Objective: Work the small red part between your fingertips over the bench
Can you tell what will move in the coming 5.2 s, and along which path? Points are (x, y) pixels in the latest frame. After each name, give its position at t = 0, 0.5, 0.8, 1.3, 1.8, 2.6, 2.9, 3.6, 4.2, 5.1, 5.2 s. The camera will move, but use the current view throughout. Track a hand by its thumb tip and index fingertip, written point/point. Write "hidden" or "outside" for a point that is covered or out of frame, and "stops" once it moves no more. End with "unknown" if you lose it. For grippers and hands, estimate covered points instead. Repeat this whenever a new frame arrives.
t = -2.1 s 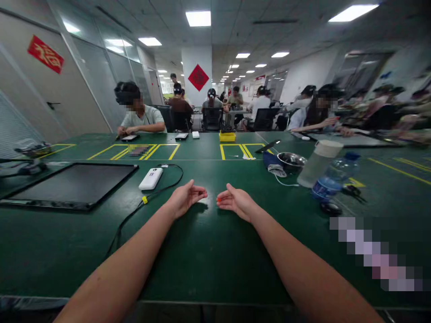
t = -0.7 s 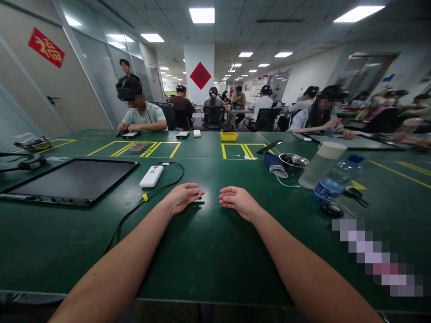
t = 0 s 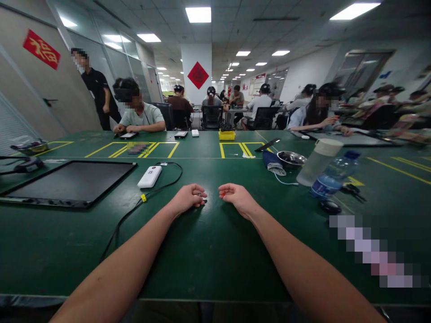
left hand: (204, 200)/(204, 192) (210, 200)/(215, 192) (210, 202)/(217, 194) (209, 202)/(217, 193) (206, 197)/(212, 187) (205, 193)/(204, 186) (204, 194)/(206, 189) (208, 199)/(214, 195) (206, 198)/(211, 192) stops

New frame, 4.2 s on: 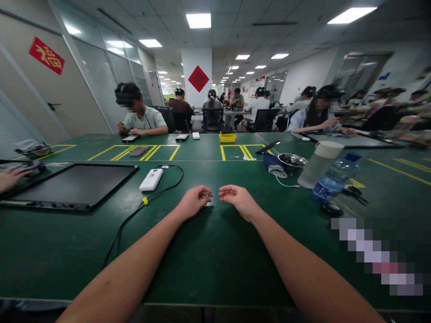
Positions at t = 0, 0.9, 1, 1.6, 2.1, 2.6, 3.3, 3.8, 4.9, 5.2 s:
small red part: (221, 194) (219, 200) (220, 199) (218, 198) (218, 199) (216, 200) (207, 194) (201, 191) (186, 184) (176, 185)
small dark metal part: (207, 197) (208, 195) (210, 195) (214, 198) (215, 200) (213, 201) (218, 199) (199, 186) (185, 181) (177, 188)
left hand: (208, 201)/(212, 194) (209, 198)/(212, 192) (211, 199)/(214, 193) (217, 199)/(216, 197) (217, 200)/(216, 198) (215, 200)/(219, 201) (216, 201)/(219, 197) (199, 187)/(199, 185) (180, 177)/(184, 180) (176, 175)/(176, 183)
right hand: (223, 200)/(220, 191) (221, 198)/(220, 195) (222, 197)/(219, 194) (220, 201)/(219, 196) (218, 202)/(218, 198) (216, 206)/(216, 200) (215, 206)/(213, 199) (217, 201)/(215, 197) (219, 194)/(217, 197) (222, 193)/(219, 196)

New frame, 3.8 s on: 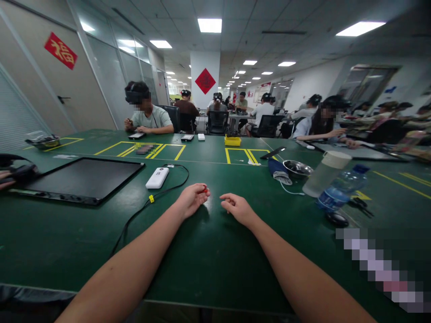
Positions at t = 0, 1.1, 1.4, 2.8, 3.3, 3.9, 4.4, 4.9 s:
small red part: (207, 192) (192, 185) (183, 185) hidden (166, 202) (244, 214) hidden hidden
small dark metal part: (205, 188) (191, 181) (183, 188) hidden (160, 200) (244, 209) hidden hidden
left hand: (205, 188)/(206, 186) (187, 177)/(191, 180) (183, 175)/(183, 183) (170, 191)/(164, 196) (169, 191)/(160, 196) (226, 208)/(231, 203) (223, 212)/(227, 207) (223, 216)/(226, 215)
right hand: (223, 204)/(220, 199) (226, 196)/(223, 199) (229, 196)/(225, 199) (229, 198)/(225, 201) (229, 198)/(225, 200) (240, 191)/(244, 200) (237, 217)/(234, 215) (222, 222)/(228, 217)

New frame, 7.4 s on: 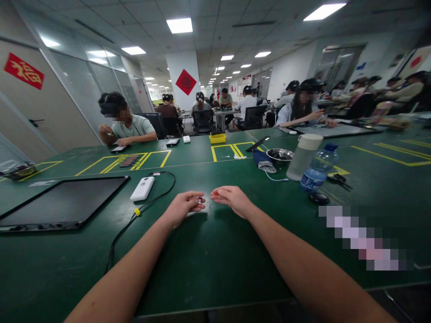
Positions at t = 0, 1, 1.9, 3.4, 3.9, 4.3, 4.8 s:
small dark metal part: (200, 201) (186, 192) (198, 195) (188, 192) (190, 193) (195, 195) (197, 195)
left hand: (201, 201)/(204, 195) (179, 186)/(187, 187) (191, 189)/(199, 192) (182, 187)/(188, 188) (190, 195)/(191, 189) (196, 197)/(197, 191) (197, 197)/(198, 191)
right hand: (217, 191)/(214, 193) (225, 183)/(210, 197) (223, 185)/(219, 190) (222, 188)/(215, 191) (221, 193)/(216, 191) stops

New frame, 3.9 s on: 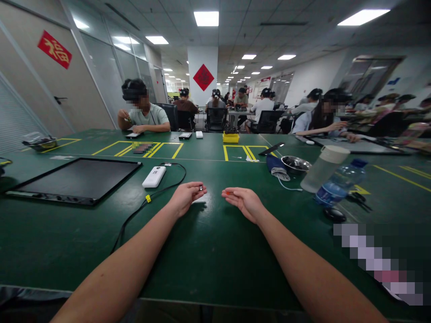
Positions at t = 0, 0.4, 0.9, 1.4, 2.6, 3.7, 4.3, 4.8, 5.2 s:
small dark metal part: (201, 188) (206, 191) (208, 192) (205, 190) (207, 194) (210, 198) (210, 199) (207, 195) (200, 192)
left hand: (201, 190)/(203, 184) (207, 193)/(209, 187) (208, 193)/(210, 188) (205, 192)/(207, 186) (208, 195)/(211, 190) (210, 198)/(216, 195) (213, 201)/(216, 195) (206, 198)/(211, 192) (200, 193)/(203, 188)

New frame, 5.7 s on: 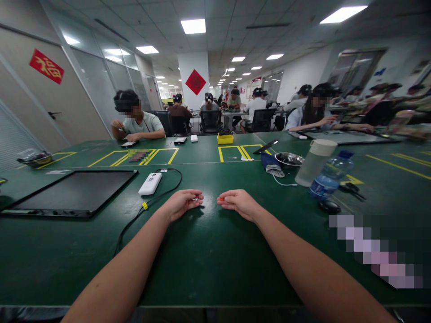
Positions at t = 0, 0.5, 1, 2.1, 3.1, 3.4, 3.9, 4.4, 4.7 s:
small red part: (221, 199) (221, 199) (225, 198) (221, 198) (216, 201) (215, 201) (214, 201) (212, 202) (201, 205)
small dark metal part: (197, 197) (198, 198) (206, 201) (207, 197) (213, 200) (213, 201) (213, 199) (213, 198) (204, 200)
left hand: (197, 198)/(202, 193) (198, 198)/(203, 194) (207, 202)/(211, 198) (208, 201)/(208, 196) (215, 202)/(212, 201) (215, 201)/(212, 200) (216, 205)/(217, 197) (214, 199)/(216, 202) (207, 194)/(209, 196)
right hand: (223, 200)/(221, 198) (223, 197)/(222, 197) (227, 193)/(227, 195) (222, 201)/(220, 195) (217, 202)/(217, 201) (218, 202)/(216, 202) (217, 211)/(208, 202) (216, 207)/(212, 192) (217, 205)/(214, 195)

